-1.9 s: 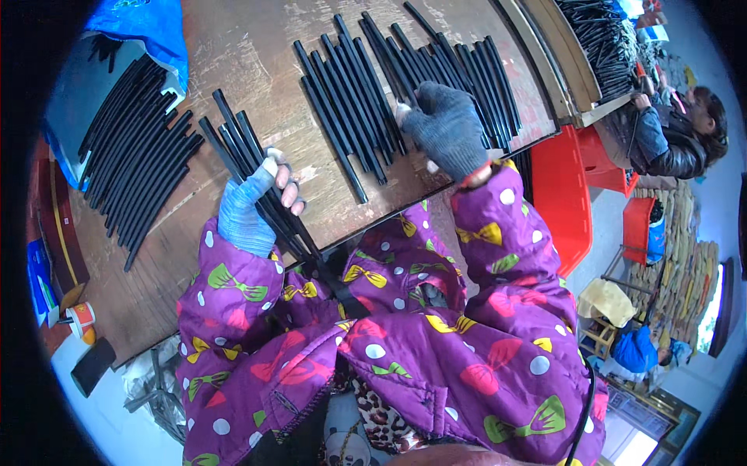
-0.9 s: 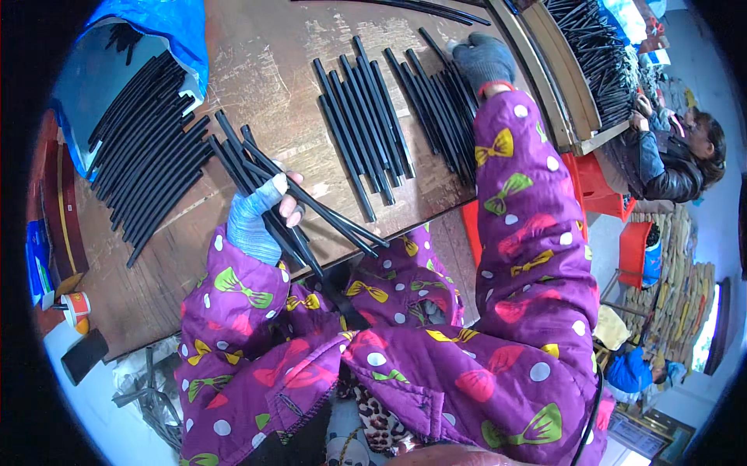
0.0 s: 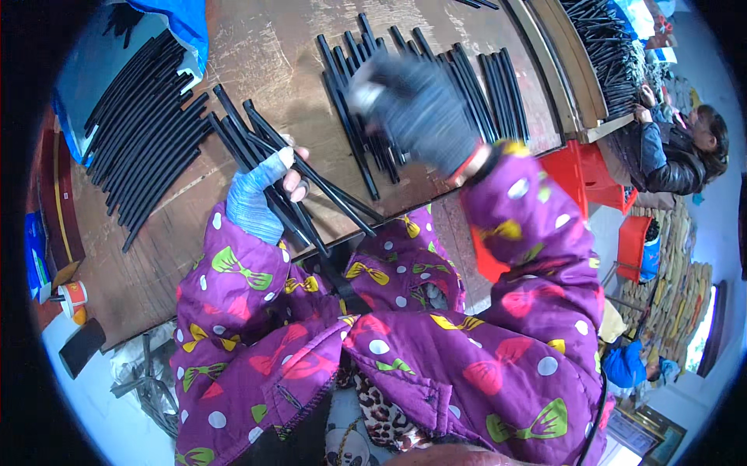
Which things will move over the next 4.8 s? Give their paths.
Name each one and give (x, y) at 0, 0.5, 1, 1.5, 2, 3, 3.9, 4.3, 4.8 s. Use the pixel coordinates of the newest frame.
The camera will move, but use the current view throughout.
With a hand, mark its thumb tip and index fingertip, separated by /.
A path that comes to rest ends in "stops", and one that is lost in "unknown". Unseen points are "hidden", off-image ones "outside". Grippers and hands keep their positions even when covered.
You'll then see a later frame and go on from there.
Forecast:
bundle of black tubes: (266, 172) (274, 165) (273, 165) (259, 178) (239, 210) (224, 224) (248, 174) (277, 210) (284, 238)
bunch of thin black tubes: hidden hidden hidden hidden (365, 259) (313, 214) (399, 140) (541, 201) (501, 237)
left hand: (283, 155)/(287, 141) (289, 152)/(294, 144) (279, 145)/(291, 138) (272, 155)/(288, 148) (250, 198)/(264, 185) (238, 219)/(236, 205) (283, 169)/(279, 146) (306, 217)/(312, 192) (307, 248)/(317, 223)
right hand: (361, 92)/(365, 89) (321, 174)/(316, 151) (482, 85)/(485, 84) (477, 98)/(484, 93) (348, 272)/(349, 273) (305, 222)/(305, 219) (399, 122)/(375, 125) (558, 186)/(540, 160) (531, 224)/(510, 179)

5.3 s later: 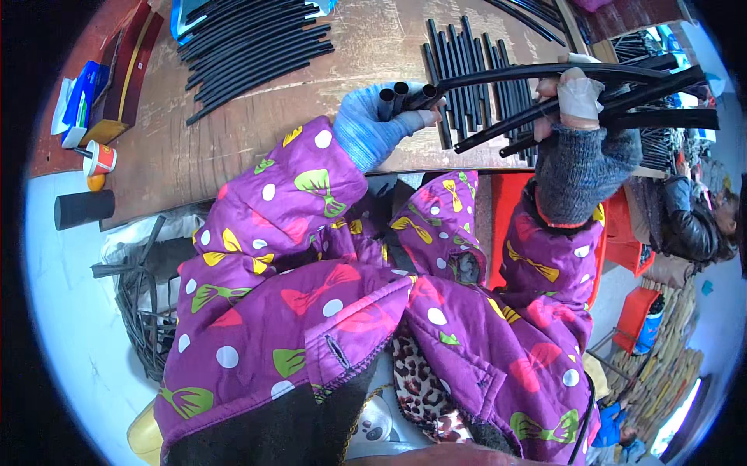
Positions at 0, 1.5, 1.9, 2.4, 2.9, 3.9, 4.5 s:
bundle of black tubes: (403, 100) (423, 100) (422, 100) (425, 99) (429, 99) (429, 88) (434, 91)
bunch of thin black tubes: (578, 99) (573, 112) (548, 102) (542, 98) (530, 83) (548, 64) (427, 52)
right hand: (570, 79)/(577, 64) (624, 107)/(569, 51) (547, 82)/(522, 63) (551, 71)/(528, 69) (490, 58)/(490, 52) (608, 66)/(543, 50) (387, 62)/(409, 21)

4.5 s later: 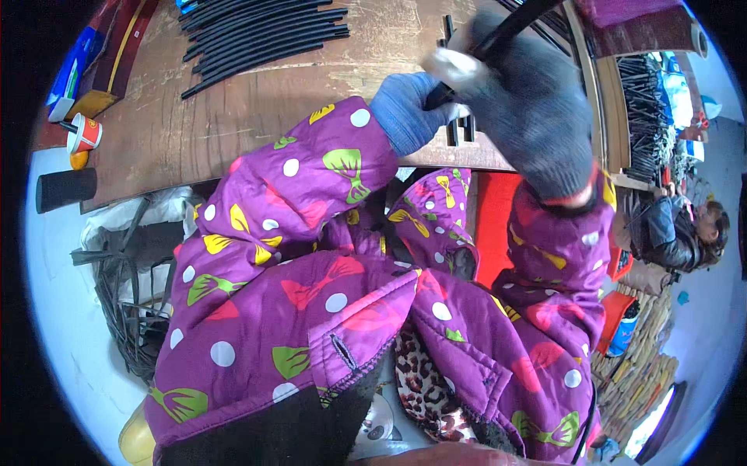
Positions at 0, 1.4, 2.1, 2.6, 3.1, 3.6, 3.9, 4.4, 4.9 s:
bundle of black tubes: (455, 82) (499, 77) (531, 34) outside (554, 29) stops
black tube: hidden hidden hidden hidden hidden (554, 80) (562, 92) (504, 74) (471, 75)
left hand: (464, 108)/(463, 87) (446, 112)/(445, 112) (417, 51)/(419, 48) (436, 36)/(438, 36) (441, 41)/(444, 40) (443, 49)/(444, 47) (438, 59)/(445, 52) (505, 74)/(505, 79) (483, 81)/(486, 77)
right hand: (467, 34)/(485, 1) (623, 31)/(604, 18) (645, 58)/(637, 50) (607, 38)/(602, 34) (587, 62)/(586, 64) (554, 97)/(565, 101) (557, 106)/(564, 107) (525, 134)/(537, 127) (564, 150)/(569, 129)

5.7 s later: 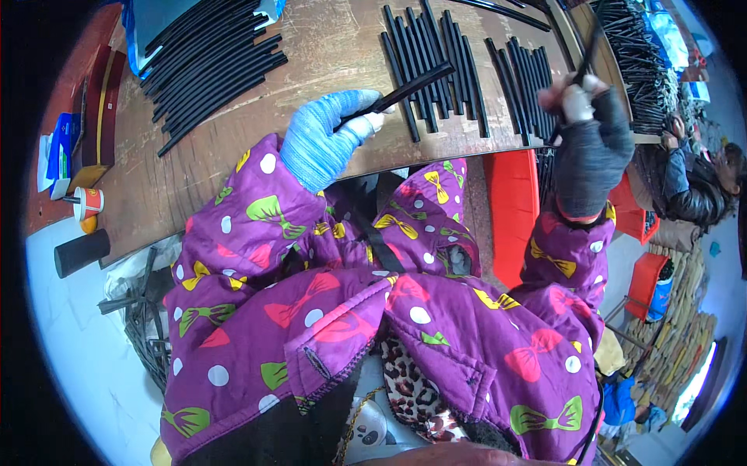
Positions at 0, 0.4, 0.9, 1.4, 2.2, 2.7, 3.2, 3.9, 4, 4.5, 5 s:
black tube: (385, 101) (402, 109) (398, 111) (403, 111) (400, 116) (442, 124) (460, 127) (540, 6) hidden hidden hidden
thin black tube: (580, 76) (579, 48) (570, 54) (572, 56) (583, 72) (514, 105) (524, 113) hidden hidden hidden hidden
row of long black tubes: (420, 68) (420, 68) (420, 68) (420, 68) (420, 68) (420, 68) (420, 68) (420, 68) (420, 68) (420, 68) (452, 54)
row of short black tubes: (528, 86) (528, 86) (528, 86) (528, 86) (528, 86) (528, 86) (528, 86) (528, 86) (528, 86) (528, 86) (539, 68)
left hand: (371, 119)/(376, 98) (386, 129)/(390, 107) (381, 126)/(397, 113) (385, 130)/(394, 112) (381, 136)/(394, 118) (391, 152)/(397, 131) (389, 156)/(392, 140) (357, 55)/(359, 42) (362, 54)/(365, 43) (399, 62)/(410, 35) (454, 108)/(471, 74)
right hand: (572, 94)/(570, 76) (605, 73)/(597, 37) (591, 71)/(594, 42) (599, 71)/(600, 46) (594, 71)/(575, 46) (543, 128)/(570, 71) (544, 107)/(539, 100) (580, 2)/(579, 6) (577, 0)/(577, 4) (531, 72)/(537, 69) (542, 77)/(549, 67)

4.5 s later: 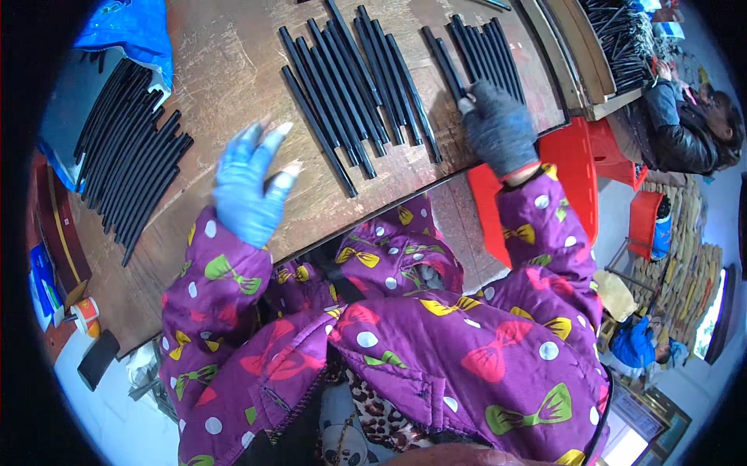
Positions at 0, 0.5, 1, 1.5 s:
bundle of black tubes: hidden (414, 1) outside outside
row of long black tubes: (345, 91) (369, 87) (356, 92) (341, 72)
row of short black tubes: (484, 64) (484, 71) (456, 90) (456, 90)
left hand: (286, 168)/(285, 130) (366, 200)/(376, 152) (353, 204)/(366, 163) (338, 188)/(350, 149)
right hand: (467, 103)/(475, 95) (484, 103)/(493, 85) (478, 28)/(481, 11) outside

